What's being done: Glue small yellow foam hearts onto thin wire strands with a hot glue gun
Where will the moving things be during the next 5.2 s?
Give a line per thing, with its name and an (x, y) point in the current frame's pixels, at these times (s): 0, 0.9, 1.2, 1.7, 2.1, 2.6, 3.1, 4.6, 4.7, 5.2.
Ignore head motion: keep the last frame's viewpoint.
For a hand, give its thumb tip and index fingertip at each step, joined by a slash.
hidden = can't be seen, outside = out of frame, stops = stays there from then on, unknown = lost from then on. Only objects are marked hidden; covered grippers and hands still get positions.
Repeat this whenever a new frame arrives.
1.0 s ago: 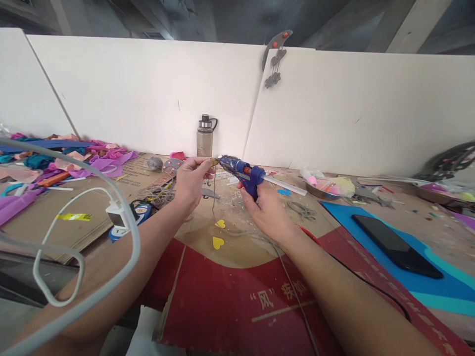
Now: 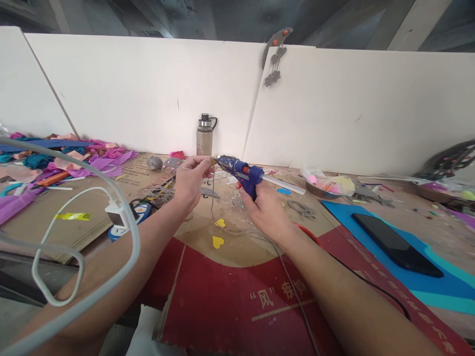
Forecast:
blue hot glue gun: (244, 172) (264, 177) (263, 173) (253, 167) (251, 168) (258, 165) (268, 185) (283, 197) stops
small yellow foam heart on a thin strand: (213, 161) (226, 172) (221, 172) (215, 168) (217, 168) (214, 167) (227, 172) (236, 177) stops
left hand: (213, 158)/(211, 162) (225, 171)/(224, 171) (220, 168)/(217, 170) (215, 166)/(212, 168) (217, 165)/(214, 168) (214, 165)/(211, 168) (226, 169)/(224, 170) (235, 174)/(233, 177) (235, 174)/(233, 177) (238, 175)/(236, 177)
right hand: (242, 188)/(238, 182) (263, 187)/(267, 189) (261, 184)/(262, 184) (252, 186)/(251, 183) (250, 187)/(248, 183) (257, 184)/(255, 180) (264, 190)/(270, 193) (242, 178)/(240, 185) stops

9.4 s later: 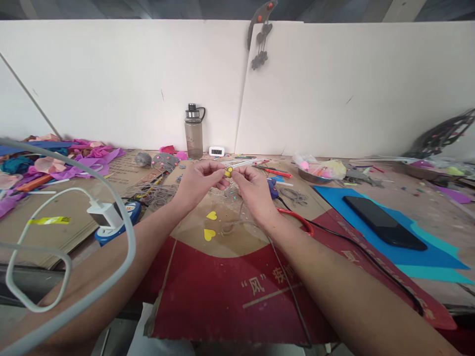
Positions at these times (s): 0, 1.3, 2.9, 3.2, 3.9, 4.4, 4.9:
blue hot glue gun: (272, 187) (272, 187) (264, 141) (255, 146) (232, 159) stops
small yellow foam heart on a thin strand: (229, 172) (225, 168) (201, 154) stops
left hand: (229, 170)/(227, 170) (225, 166)/(221, 169) (201, 153)/(199, 157) stops
right hand: (232, 171)/(233, 178) (231, 174)/(227, 179) (259, 168)/(261, 160) unknown

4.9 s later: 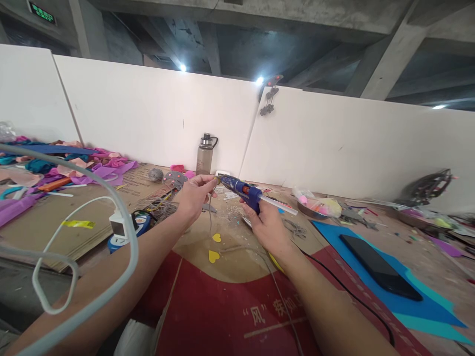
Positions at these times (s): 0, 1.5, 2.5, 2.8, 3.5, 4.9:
blue hot glue gun: (246, 191) (245, 190) (272, 216) stops
small yellow foam heart on a thin strand: (218, 180) (216, 178) (230, 191) (229, 190) (235, 194) (233, 192)
left hand: (219, 179)/(216, 181) (218, 179)/(213, 181) (227, 193)/(228, 191) (229, 190)/(228, 188) (236, 191)/(234, 192) (233, 192)/(233, 196)
right hand: (244, 204)/(240, 199) (244, 203)/(242, 197) (239, 195)/(245, 192) (232, 193)/(232, 194) (241, 192)/(237, 199) (236, 193)/(240, 197)

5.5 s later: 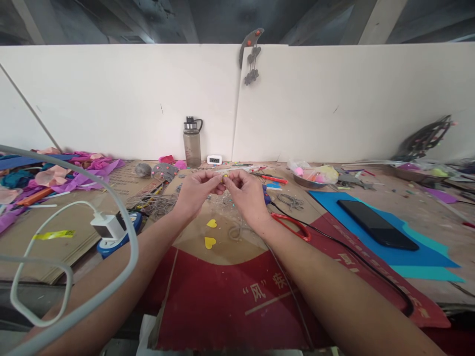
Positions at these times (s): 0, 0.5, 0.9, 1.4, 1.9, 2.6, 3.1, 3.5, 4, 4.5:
small yellow foam heart on a thin strand: (223, 178) (222, 179) (224, 182) (227, 179) (201, 174) (193, 170) (206, 173) (216, 176) (222, 178) (222, 180)
left hand: (224, 176)/(223, 181) (223, 176)/(220, 184) (225, 177)/(222, 185) (226, 179)/(224, 185) (204, 170)/(202, 176) (193, 172)/(192, 173) (206, 174)/(201, 176) (217, 176)/(212, 179) (222, 179)/(218, 184) (223, 180)/(218, 184)
right hand: (226, 178)/(228, 184) (224, 181)/(226, 185) (226, 181)/(228, 185) (227, 181)/(229, 185) (224, 185)/(225, 192) (231, 208)/(229, 213) (231, 185)/(227, 188) (230, 184)/(226, 185) (228, 184)/(226, 189) (225, 186)/(227, 192)

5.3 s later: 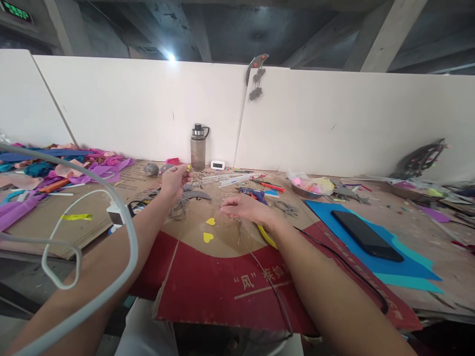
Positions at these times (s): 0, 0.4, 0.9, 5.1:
small yellow foam heart on a thin strand: (189, 168) (206, 175) (212, 178) (215, 180)
left hand: (191, 167)/(189, 169) (208, 173)/(205, 178) (213, 176)/(211, 181) (215, 178)/(213, 183)
right hand: (223, 208)/(224, 212) (248, 186)/(250, 192) (245, 190)/(244, 195) unknown

